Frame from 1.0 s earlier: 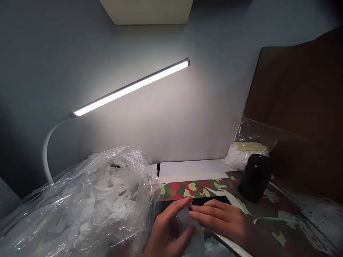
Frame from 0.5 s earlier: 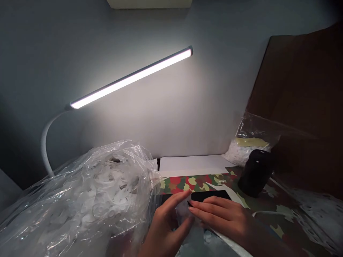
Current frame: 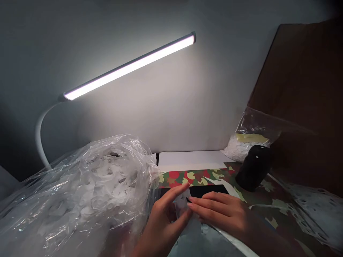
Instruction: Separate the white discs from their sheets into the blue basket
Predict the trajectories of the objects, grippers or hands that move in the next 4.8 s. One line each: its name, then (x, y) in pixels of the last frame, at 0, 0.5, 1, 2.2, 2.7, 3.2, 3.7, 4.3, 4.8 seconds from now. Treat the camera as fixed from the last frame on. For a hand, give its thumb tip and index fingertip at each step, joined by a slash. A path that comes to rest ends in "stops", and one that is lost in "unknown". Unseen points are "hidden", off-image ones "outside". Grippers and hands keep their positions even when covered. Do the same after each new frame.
translucent white sheet of pre-cut discs: (182, 205) (182, 206) (187, 213) (189, 212) (187, 206) stops
craft knife with white wrapped handle: (224, 231) (226, 233) (237, 244) (243, 240) (251, 222) (243, 240) (247, 218) (253, 202) (246, 227)
left hand: (194, 209)/(191, 186) (193, 209)/(191, 185) (194, 219)/(197, 192) (198, 223)/(196, 190) (194, 218)/(187, 179) (196, 224)/(191, 183) (196, 228)/(191, 183) (195, 225)/(189, 181) (199, 230)/(186, 180)
right hand: (200, 215)/(189, 205) (200, 213)/(190, 204) (205, 215)/(191, 208) (204, 221)/(195, 217) (210, 221)/(200, 217) (204, 228)/(193, 225) (209, 222)/(200, 221) (215, 213)/(209, 217) (208, 230)/(198, 229)

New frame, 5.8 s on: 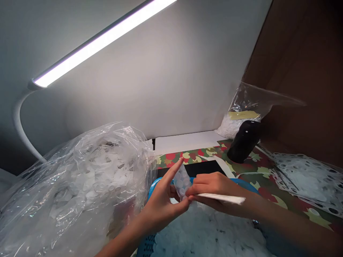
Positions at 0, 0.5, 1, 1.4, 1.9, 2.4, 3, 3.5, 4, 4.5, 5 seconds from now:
translucent white sheet of pre-cut discs: (182, 182) (189, 195) (184, 191) (183, 190) (173, 187) (171, 184) (178, 187) (177, 188) (179, 192) (176, 185) (177, 180)
craft knife with white wrapped handle: (216, 197) (232, 160) (226, 178) (219, 187) (226, 181) (225, 193) (225, 200) (221, 204) (224, 208) (225, 206) (223, 203)
left hand: (193, 199)/(181, 159) (189, 203)/(198, 175) (181, 186)/(187, 171) (184, 183)/(189, 174) (184, 181)/(181, 168) (179, 175)/(174, 165) (177, 173)/(170, 164) (179, 176)/(173, 167) (179, 179)/(173, 171) (178, 176)/(174, 172) (181, 179)/(176, 169)
right hand: (195, 197)/(190, 200) (206, 155)/(195, 153) (197, 183)/(198, 178) (193, 191)/(194, 184) (198, 168)/(195, 173) (195, 189)/(192, 185) (195, 190)/(189, 189) (192, 190)/(189, 192) (195, 196)/(188, 196) (194, 192)/(188, 190) (194, 189)/(189, 188)

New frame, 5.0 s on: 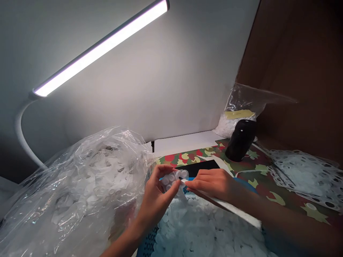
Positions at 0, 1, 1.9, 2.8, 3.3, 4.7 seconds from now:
craft knife with white wrapped handle: (220, 202) (222, 201) (234, 186) (226, 191) (226, 188) (220, 181)
left hand: (179, 180)/(174, 171) (179, 181)/(181, 170) (180, 185)/(184, 168) (181, 185)/(182, 168) (182, 187)/(184, 168) (182, 187)/(179, 161)
right hand: (192, 189)/(187, 189) (191, 186)/(188, 186) (198, 183)/(196, 185) (195, 188)/(191, 188) (195, 186)/(192, 185) (194, 185)/(193, 186)

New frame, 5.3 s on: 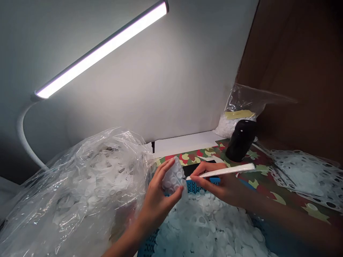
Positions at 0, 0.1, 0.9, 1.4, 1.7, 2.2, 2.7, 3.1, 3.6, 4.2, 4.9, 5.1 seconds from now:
translucent white sheet of pre-cut discs: (175, 178) (174, 178) (176, 179) (176, 180) (177, 186) (176, 184) (175, 181) (176, 184) (176, 186) (175, 185) stops
craft knife with white wrapped handle: (220, 172) (219, 171) (212, 182) (210, 181) (214, 186) (228, 179) (225, 181) (224, 185) (223, 189) (227, 186) (222, 183) (221, 184)
left hand: (180, 186)/(176, 161) (179, 185)/(175, 160) (182, 188)/(178, 161) (176, 179)/(179, 165) (176, 178)/(178, 177) (174, 176)/(174, 173) (181, 181)/(182, 173) (182, 182)/(184, 172) (184, 188)/(187, 177) (182, 184)/(182, 168) stops
right hand: (196, 179)/(195, 183) (195, 178)/(195, 183) (191, 189)/(190, 191) (191, 190)/(191, 192) (192, 196)/(190, 197) (198, 186)/(195, 185) (196, 184)/(192, 183) (194, 185)/(189, 182) (193, 186)/(187, 187) (196, 185)/(192, 185) (195, 187)/(192, 187) (194, 188)/(191, 186)

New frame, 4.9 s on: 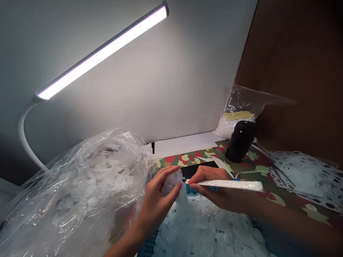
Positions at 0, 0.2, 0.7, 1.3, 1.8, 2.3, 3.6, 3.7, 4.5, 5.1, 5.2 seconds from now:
craft knife with white wrapped handle: (222, 184) (220, 185) (221, 180) (224, 182) (222, 184) (222, 191) (215, 168) (216, 170) (218, 176) (222, 164) (215, 168)
left hand: (180, 184)/(181, 168) (181, 185)/(182, 168) (180, 184)/(181, 168) (179, 184)/(177, 168) (179, 185)/(180, 168) (182, 188)/(185, 172) (175, 179)/(170, 164) (174, 179)/(170, 165) (175, 179)/(178, 172) (177, 180)/(174, 168) (178, 183)/(176, 169)
right hand: (195, 188)/(192, 187) (194, 188)/(191, 187) (194, 185)/(192, 186) (195, 186)/(192, 186) (194, 189)/(191, 188) (190, 193)/(185, 194) (204, 174)/(198, 179) (205, 176)/(198, 181) (202, 181)/(197, 180) (207, 165)/(201, 166) (203, 169)/(200, 169)

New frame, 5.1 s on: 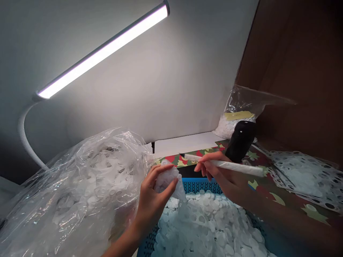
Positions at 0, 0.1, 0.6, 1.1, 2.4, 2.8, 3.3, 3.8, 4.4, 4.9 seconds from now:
translucent white sheet of pre-cut discs: (170, 181) (173, 183) (178, 185) (175, 182) (176, 188) (172, 182) (172, 184) (170, 180) (172, 185) (173, 186)
craft knife with white wrapped handle: (222, 164) (215, 168) (209, 179) (208, 179) (219, 188) (230, 179) (218, 177) (223, 167) (220, 176) (211, 176)
left hand: (176, 180)/(174, 167) (178, 182)/(176, 169) (175, 179)/(184, 178) (178, 181)/(181, 172) (184, 190)/(186, 174) (180, 184)/(178, 165) (182, 187)/(181, 167) (177, 181)/(175, 163) (174, 176)/(174, 169) (177, 179)/(175, 173)
right hand: (207, 165)/(201, 165) (203, 168)/(200, 169) (193, 183)/(202, 181) (192, 183)/(201, 181) (197, 190)/(196, 189) (203, 183)/(202, 189) (197, 184)/(195, 188) (206, 169)/(205, 178) (200, 180)/(201, 188) (193, 181)/(194, 187)

